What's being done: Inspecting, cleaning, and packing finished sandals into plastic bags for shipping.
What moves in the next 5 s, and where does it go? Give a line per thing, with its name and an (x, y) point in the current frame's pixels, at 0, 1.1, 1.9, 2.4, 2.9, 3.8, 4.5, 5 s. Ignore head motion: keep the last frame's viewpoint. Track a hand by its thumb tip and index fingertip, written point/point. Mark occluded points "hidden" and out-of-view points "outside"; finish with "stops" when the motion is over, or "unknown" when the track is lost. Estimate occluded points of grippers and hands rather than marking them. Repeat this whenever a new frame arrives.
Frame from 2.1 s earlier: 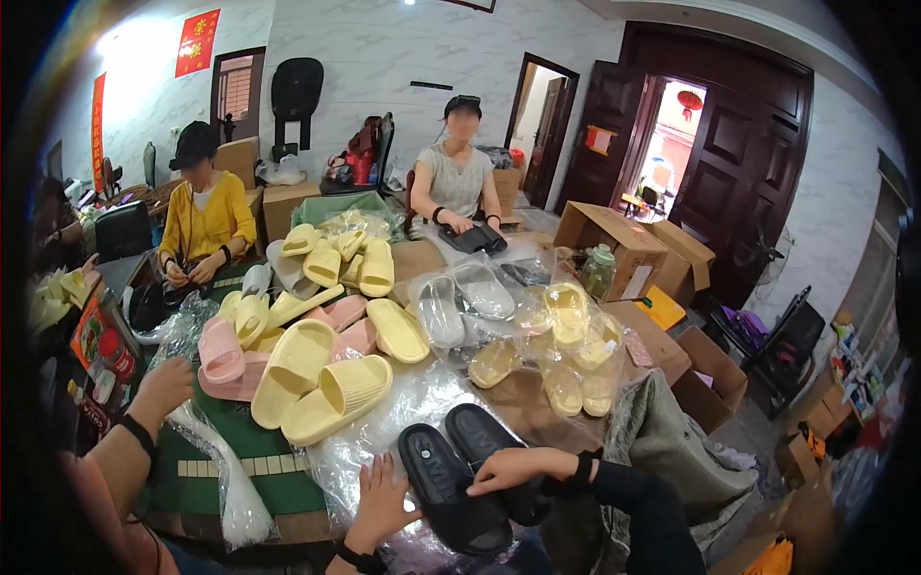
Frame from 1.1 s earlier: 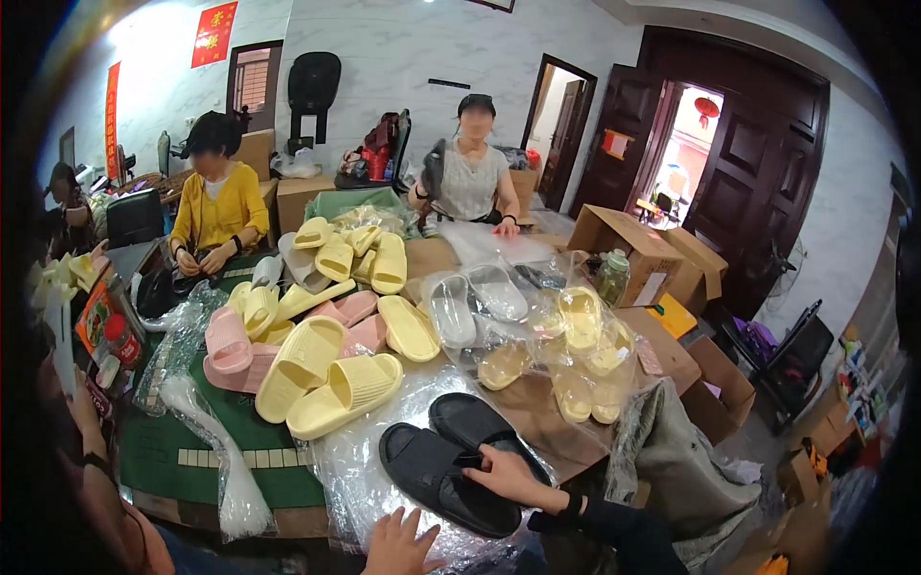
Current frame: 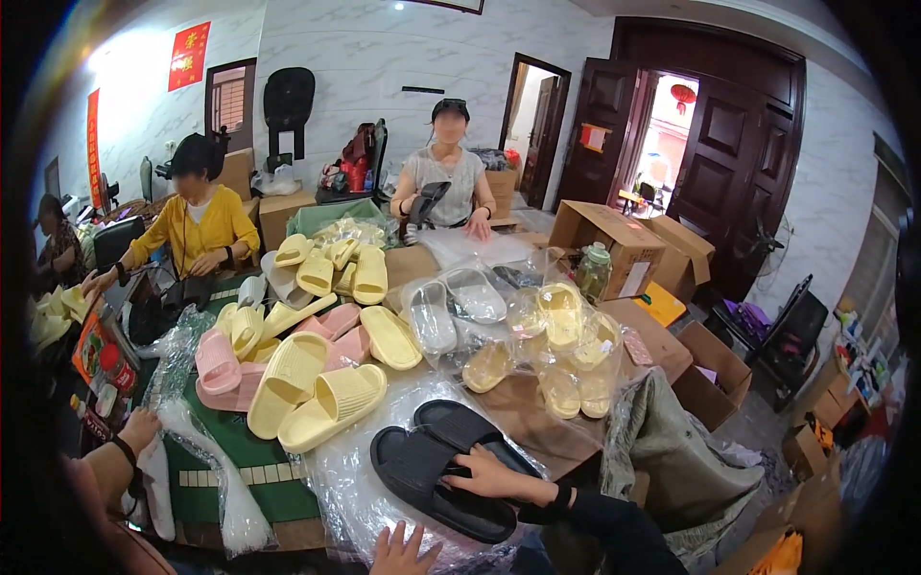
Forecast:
pair of black sandals: (453, 467) (470, 504) (503, 568) (536, 518) (487, 515) (515, 518) outside (540, 522)
clear plastic bag: (396, 460) (396, 460) (432, 476) (381, 482) (390, 496) (403, 482) (438, 476) (442, 482)
left hand: outside/(437, 544) (430, 570)/(427, 548) (420, 542)/(422, 535) (456, 540)/(459, 530) (468, 562)/(477, 548) (475, 564)/(475, 555) (425, 521)/(429, 484) (469, 539)/(465, 496)
right hand: (443, 482)/(454, 467) (507, 516)/(486, 499) outside (550, 556)/(561, 534) (512, 545)/(526, 530) (554, 516)/(547, 508) outside (557, 542)/(560, 530)

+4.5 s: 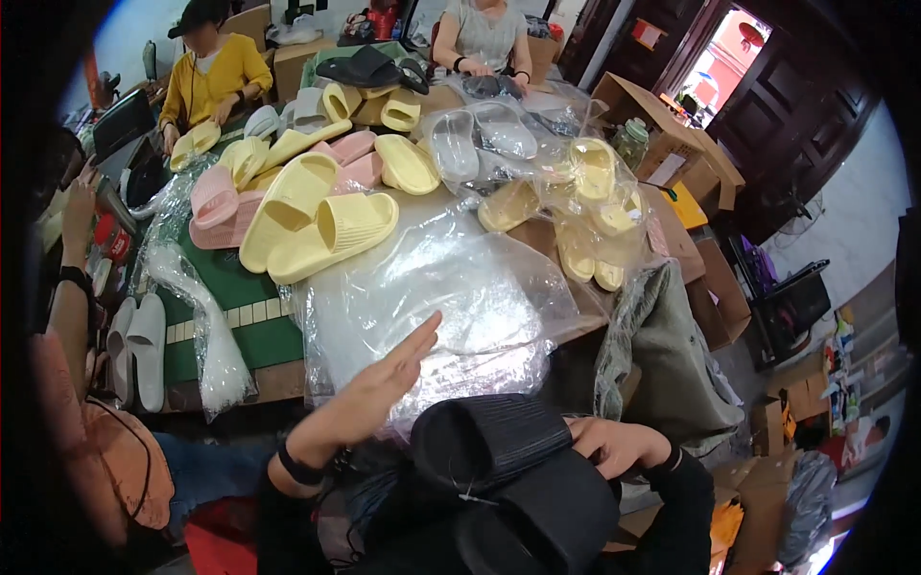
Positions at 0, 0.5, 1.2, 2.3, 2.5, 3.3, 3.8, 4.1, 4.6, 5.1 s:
pair of black sandals: (518, 482) (541, 389) (459, 314) (438, 319) (440, 322) (410, 295) (425, 318) (442, 271) (491, 309) (470, 315)
clear plastic bag: (453, 295) (458, 295) (435, 309) (433, 308) (439, 306) (416, 291) (423, 301) (456, 269) (513, 296) (493, 322)
left hand: (422, 366)/(431, 320) (467, 395)/(470, 340) (513, 431)/(540, 393) (408, 397)/(383, 347) (403, 408)/(389, 352) (383, 370)/(373, 343) (385, 356)/(384, 341) (397, 331)/(417, 357) (333, 259)/(324, 245) (330, 229)/(312, 219)
right hand: (578, 486)/(551, 482) (554, 418)/(559, 404) (478, 357)/(486, 337) (455, 340)/(459, 318) (457, 337)/(460, 312) (437, 336)/(432, 299) (505, 325)/(508, 321) (569, 204)/(555, 222) (617, 264)/(581, 250) (514, 352)/(545, 310)

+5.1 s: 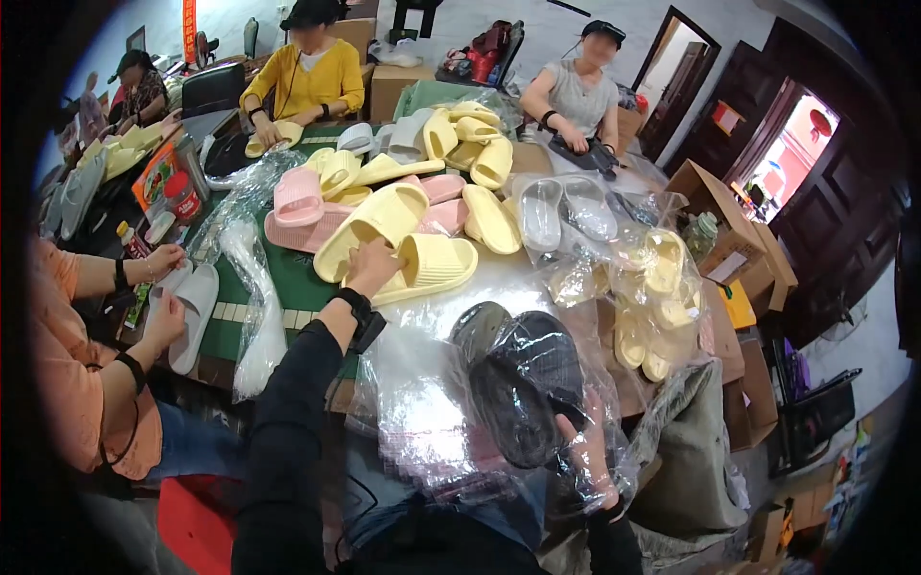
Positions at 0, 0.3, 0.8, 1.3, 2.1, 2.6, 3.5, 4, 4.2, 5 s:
pair of black sandals: (521, 377) (521, 379) (519, 375) (533, 402) (727, 467) (655, 510) (646, 505) hidden hidden hidden
clear plastic bag: (540, 388) (535, 390) (525, 383) (547, 407) (727, 486) (663, 518) (645, 509) hidden hidden hidden
pair of yellow sandals: (396, 250) (399, 245) (407, 242) (450, 315) (435, 351) stops
bagged pair of grey sandals: (566, 211) (566, 211) (566, 211) (566, 211) (566, 211) (566, 211) (566, 211) (566, 211) (566, 211) (572, 248)
grey-green woven sack: (684, 446) (684, 446) (684, 446) (684, 446) (684, 446) (684, 446) (720, 454) (700, 441) (757, 433) (710, 432)
left hand: (406, 262)/(390, 247) (405, 246)/(397, 247) (415, 244)/(407, 243) (427, 299)/(427, 290) (464, 561)/(503, 545) (568, 527)/(591, 507) (582, 536)/(584, 533) (595, 517)/(590, 515) (620, 513)/(630, 509) (586, 508)/(585, 506)
right hand: (553, 420)/(591, 388) (537, 438)/(591, 389) (530, 435)/(581, 387) (560, 419)/(591, 373) (720, 536)/(722, 514) (669, 539)/(663, 530) (661, 513)/(648, 508) (609, 326)/(628, 264) (581, 258)/(571, 226) (625, 294)/(623, 261)

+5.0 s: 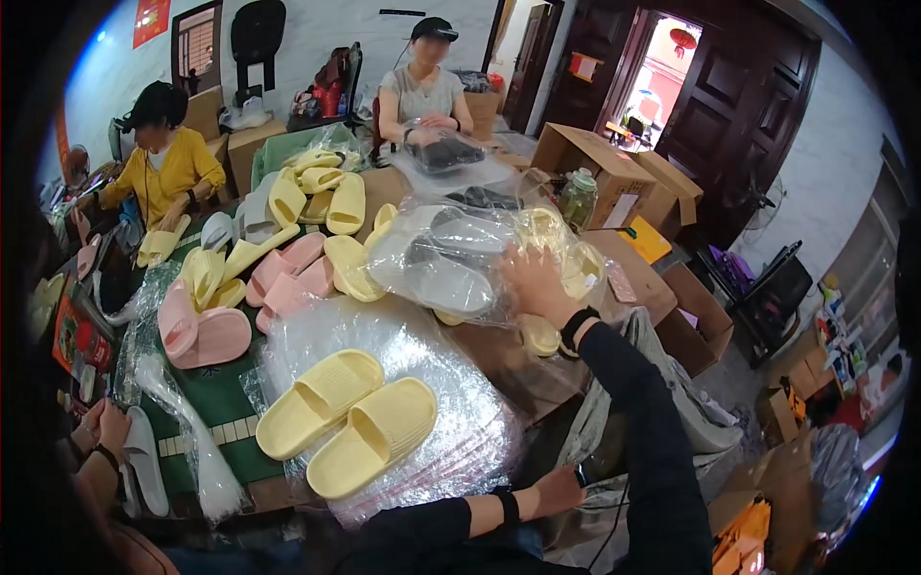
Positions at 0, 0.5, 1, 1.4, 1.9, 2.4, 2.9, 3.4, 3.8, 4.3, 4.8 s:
bagged pair of grey sandals: (449, 262) (476, 226) (632, 149) (720, 376) (714, 429) (728, 423) (655, 414) (633, 368) (628, 425) (620, 461) (612, 455)
bagged pair of yellow sandals: (558, 247) (542, 231) (587, 251) (630, 420) (621, 438) (656, 473) (631, 476) (632, 453) hidden hidden hidden
grey-green woven sack: (648, 410) (632, 425) (639, 438) (622, 490) (619, 436) (630, 436) (620, 441) (633, 468) (659, 465) (678, 448) (674, 420)
left hand: (572, 497)/(569, 495) (566, 496)/(566, 489) (569, 492)/(571, 490) (573, 491)/(579, 490) (580, 472)/(581, 469) (582, 486)/(579, 484) (583, 492)/(584, 492) (573, 511)/(601, 510) (577, 505)/(601, 505) (581, 500)/(594, 497) (591, 490)/(600, 488)
right hand: (519, 287)/(505, 256) (550, 209)/(546, 192) (719, 189)/(717, 181) (782, 425)/(783, 419) (794, 445)/(792, 442) (804, 412)/(801, 413) (727, 417)/(723, 414) (687, 388)/(680, 382) (677, 474)/(671, 477) (651, 481)/(653, 479) (595, 463)/(596, 451)

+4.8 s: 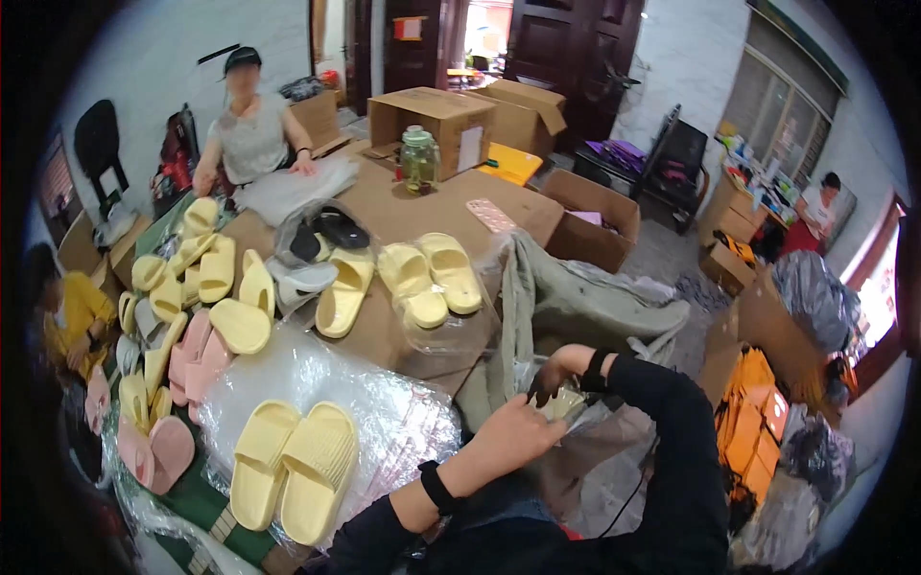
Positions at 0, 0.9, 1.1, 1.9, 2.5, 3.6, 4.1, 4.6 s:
bagged pair of grey sandals: (565, 384) (533, 382) hidden hidden hidden hidden hidden hidden
bagged pair of yellow sandals: (429, 279) (438, 250) (493, 232) hidden hidden hidden hidden hidden
bagged pair of black sandals: (328, 233) (328, 233) (328, 233) (328, 233) (328, 233) (322, 226) (441, 241) (643, 322)
grey-green woven sack: (576, 345) (585, 356) (556, 361) (545, 347) (536, 335) (587, 321) (570, 370) (590, 372)
left hand: (544, 436)/(554, 430) (523, 449)/(528, 444) (536, 444)/(534, 441) (585, 406)/(581, 403) (559, 431)/(560, 429) (543, 435)/(552, 420) (535, 439)/(539, 428) (558, 430)/(569, 423)
right hand: (548, 401)/(547, 388) (473, 266)/(473, 259) (475, 219)/(491, 195) (277, 420)/(269, 405) (485, 391)/(485, 384) (355, 218)/(360, 213) (549, 112)/(514, 115) (711, 210)/(700, 224)

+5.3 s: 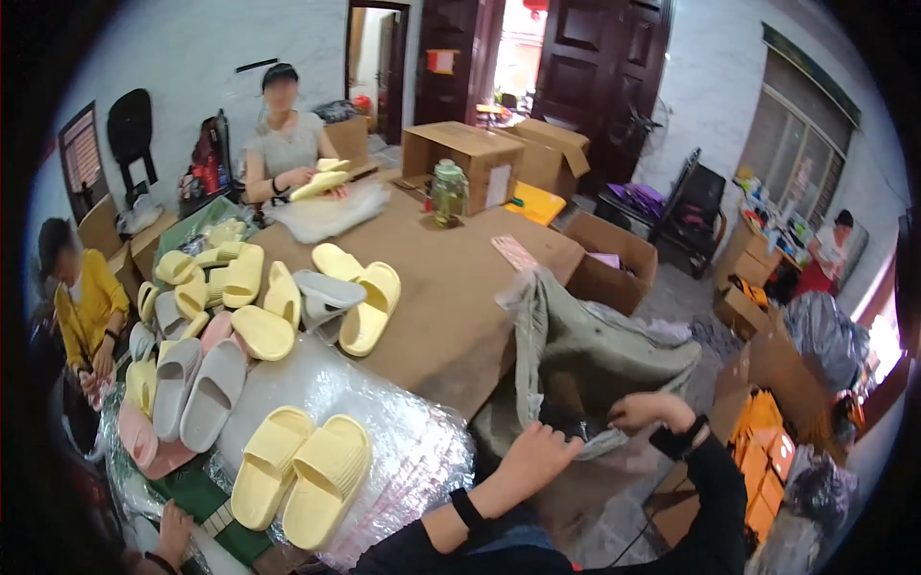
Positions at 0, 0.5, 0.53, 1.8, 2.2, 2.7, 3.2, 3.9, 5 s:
pair of yellow sandals: (301, 474) (301, 474) (301, 474) (300, 470) (331, 442) (335, 438) (319, 428) (324, 411) (419, 462)
grey-green woven sack: (593, 374) (581, 374) (574, 372) (526, 409) stops
stack of clear plastic bags: (345, 448) (345, 448) (345, 448) (345, 448) (345, 448) (343, 456) (336, 445) (314, 461) (314, 461)
left hand: (557, 453)/(569, 444) (530, 480)/(547, 452) (525, 486)/(541, 458) (349, 543)/(344, 533) (291, 509)/(257, 505) (275, 483)/(242, 478) (267, 465)/(239, 457) (374, 512)/(347, 485) (380, 502)/(347, 481)
right hand: (606, 419)/(610, 422) (618, 393)/(622, 376) (622, 387)/(625, 365) (295, 491)/(294, 461) (334, 448)/(336, 425) (338, 460)/(332, 429) (319, 447)/(314, 416) (336, 418)/(334, 410) (469, 491)/(447, 468)

